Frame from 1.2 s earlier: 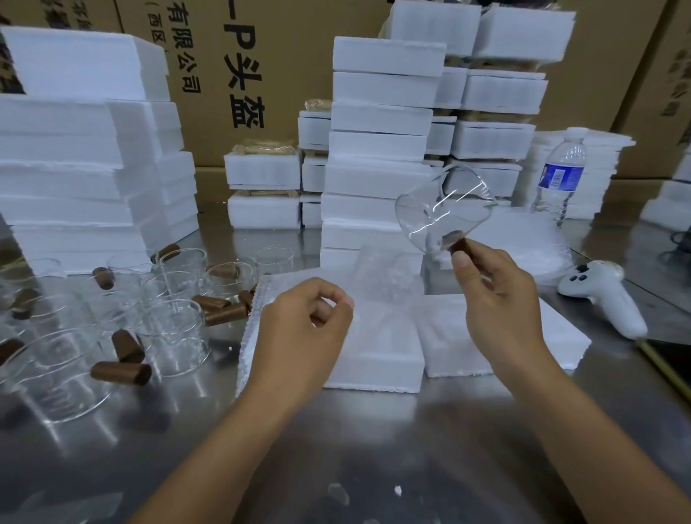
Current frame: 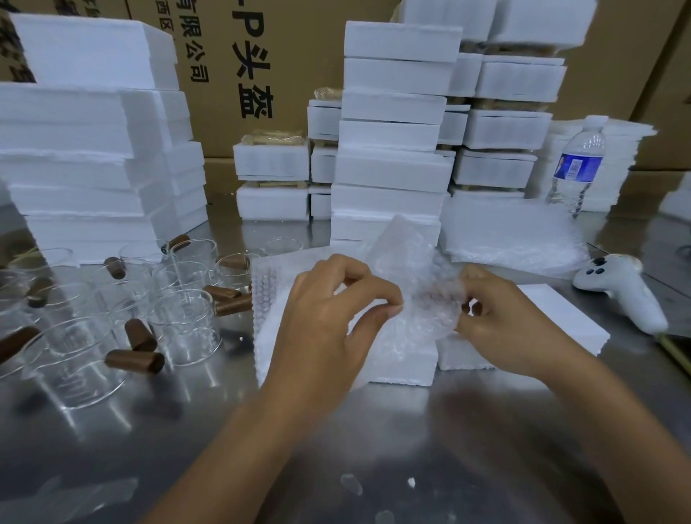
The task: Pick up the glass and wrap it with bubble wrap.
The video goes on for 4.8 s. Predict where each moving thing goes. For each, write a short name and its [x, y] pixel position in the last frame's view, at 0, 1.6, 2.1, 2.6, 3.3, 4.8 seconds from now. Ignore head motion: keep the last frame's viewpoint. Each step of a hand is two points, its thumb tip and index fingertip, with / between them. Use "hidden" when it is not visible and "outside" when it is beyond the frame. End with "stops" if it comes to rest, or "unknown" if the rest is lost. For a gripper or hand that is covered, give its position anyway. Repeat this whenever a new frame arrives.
glass cup with wooden handle: [423, 308] [358, 302] [320, 268] [336, 270] [339, 275] [378, 314]
clear bubble wrap bag: [389, 297] [390, 293] [350, 241] [359, 206] [372, 229] [386, 295]
left hand: [395, 299]/[395, 298] [345, 251]/[374, 253] [295, 224]/[333, 215] [303, 235]/[338, 217] [327, 248]/[327, 222] [405, 314]/[384, 284]
right hand: [432, 306]/[417, 318] [414, 272]/[391, 288] [445, 207]/[447, 206] [432, 96]/[428, 95] [373, 286]/[373, 268] [433, 255]/[399, 279]

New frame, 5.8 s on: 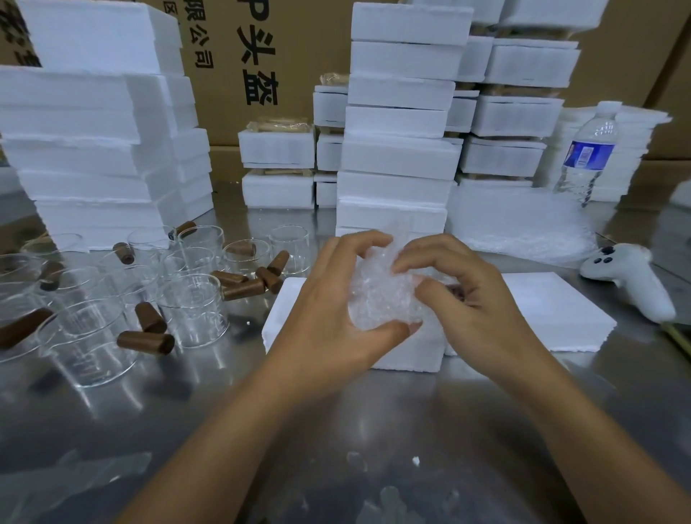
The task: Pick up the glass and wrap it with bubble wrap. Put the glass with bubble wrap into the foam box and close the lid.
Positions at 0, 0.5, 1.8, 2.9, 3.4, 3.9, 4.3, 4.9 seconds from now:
glass cup with wooden handle: [385, 294] [370, 270] [510, 247] [476, 292] [473, 287] [473, 287] [473, 287] hidden
clear bubble wrap bag: [389, 286] [375, 269] [541, 231] [539, 294] [446, 297] [446, 297] [446, 297] hidden
white foam box base: [534, 313] [534, 313] [534, 313] [534, 313] [514, 322] [469, 334] stops
white foam box lid: [362, 337] [362, 337] [362, 337] [364, 319] [376, 200] [383, 181] [445, 233] [457, 262]
left hand: [423, 323]/[399, 242] [400, 277]/[366, 251] [346, 249]/[354, 244] [413, 365]/[430, 325] [361, 217]/[348, 181] [339, 223]/[316, 199] [411, 286]/[395, 255] [366, 254]/[368, 236]
right hand: [412, 281]/[389, 273] [437, 232]/[418, 241] [576, 210]/[561, 222] [520, 268]/[526, 274] [548, 284]/[549, 274] [544, 222]/[519, 237] [532, 248]/[499, 233] [527, 251]/[526, 243]

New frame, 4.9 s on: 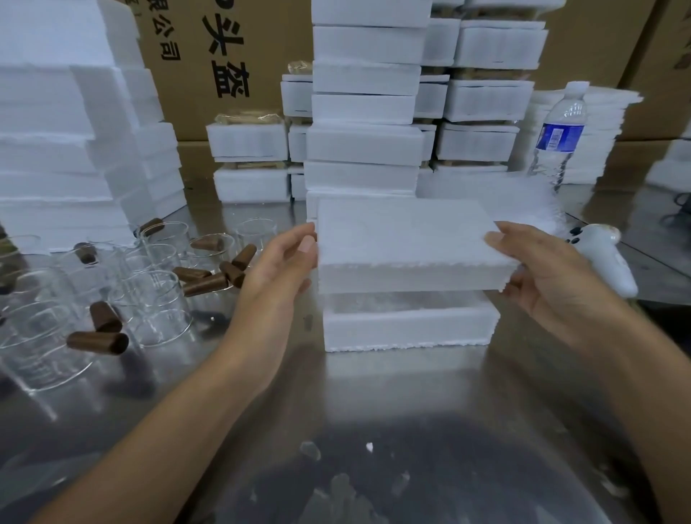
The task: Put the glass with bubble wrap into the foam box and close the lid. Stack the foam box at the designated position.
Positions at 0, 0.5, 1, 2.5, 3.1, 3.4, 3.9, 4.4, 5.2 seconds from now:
white foam box base: [408, 319] [408, 319] [407, 326] [381, 79] [367, 111] [367, 109] [369, 117] stops
white foam box lid: [410, 246] [416, 260] [415, 266] [392, 23] [371, 76] [369, 72] [366, 80] stops
left hand: [316, 242]/[325, 224] [328, 269]/[325, 229] [326, 258]/[334, 222] [316, 259]/[337, 263] [341, 276]/[351, 269] [339, 279]/[351, 269] [346, 279]/[354, 268] unknown
right hand: [484, 233]/[484, 225] [485, 250]/[470, 235] [478, 248]/[459, 228] [455, 10]/[448, 24] [396, 48]/[407, 62] [393, 46]/[409, 63] [409, 13]/outside unknown

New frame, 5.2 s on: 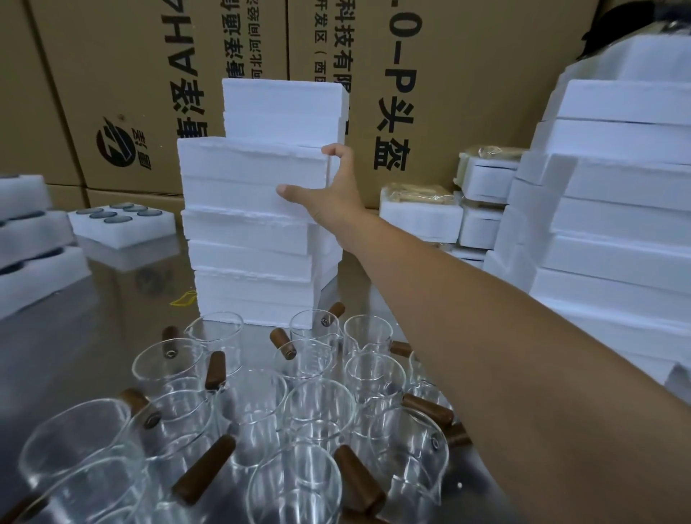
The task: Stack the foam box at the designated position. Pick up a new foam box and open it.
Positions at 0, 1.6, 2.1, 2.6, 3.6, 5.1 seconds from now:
white foam box lid: hidden hidden hidden outside outside [671, 438]

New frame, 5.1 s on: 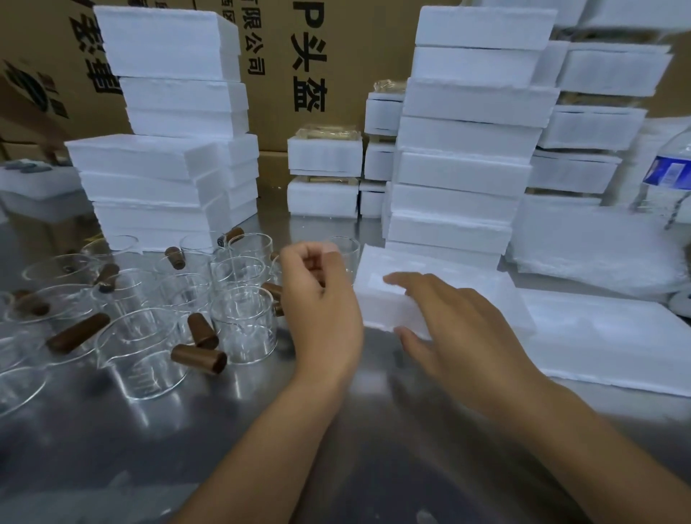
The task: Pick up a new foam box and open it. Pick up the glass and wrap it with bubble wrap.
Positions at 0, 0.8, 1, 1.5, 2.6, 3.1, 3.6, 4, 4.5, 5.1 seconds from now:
white foam box lid: [443, 292] [434, 322] stops
glass cup with wooden handle: [344, 257] [335, 251] [332, 249] [329, 230] [393, 252] [390, 254] [370, 238] [319, 221] [369, 217] [463, 244]
clear bubble wrap bag: hidden hidden hidden hidden [592, 235] [587, 241] [578, 202] [441, 276] [419, 343] [419, 343]
left hand: [328, 245]/[335, 248] [301, 248]/[318, 259] [302, 248]/[319, 254] [308, 244]/[326, 252] [402, 260]/[387, 230] [394, 256]/[384, 234] [364, 234]/[373, 231] [296, 216]/[339, 211] [374, 222]/[374, 202] [480, 328]/[399, 217]
right hand: [388, 319]/[378, 264] [315, 250]/[341, 272] [317, 258]/[341, 274] [342, 225]/[344, 250] [563, 264]/[568, 250] [551, 261]/[561, 254] [620, 191]/[608, 199] [398, 317]/[398, 321] [431, 295]/[468, 238] [510, 265]/[499, 251]

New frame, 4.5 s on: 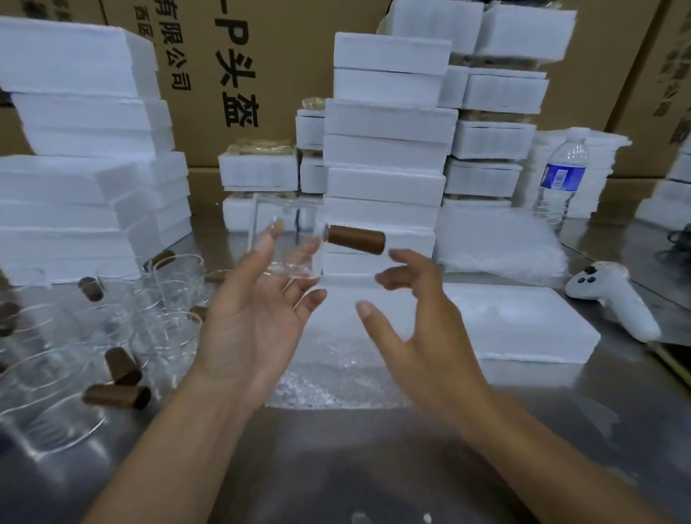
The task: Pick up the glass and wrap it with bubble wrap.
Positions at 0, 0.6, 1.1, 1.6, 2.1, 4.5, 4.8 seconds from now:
glass cup with wooden handle: [287, 236] [387, 253] [408, 247] [476, 199] [410, 261] [370, 261] [362, 277]
clear bubble wrap bag: [345, 351] [345, 351] [374, 351] [351, 318] [345, 299] [371, 285] [384, 293]
left hand: [285, 241]/[293, 219] [399, 330]/[322, 232] [374, 325]/[361, 304] [328, 294]/[329, 300] [312, 275]/[311, 278] [336, 248]/[301, 213] [312, 256]/[308, 243]
right hand: [353, 304]/[382, 248] [427, 268]/[418, 256] [448, 263]/[441, 256] [489, 240]/[480, 220] [451, 270]/[440, 265] [410, 309]/[404, 306] unknown

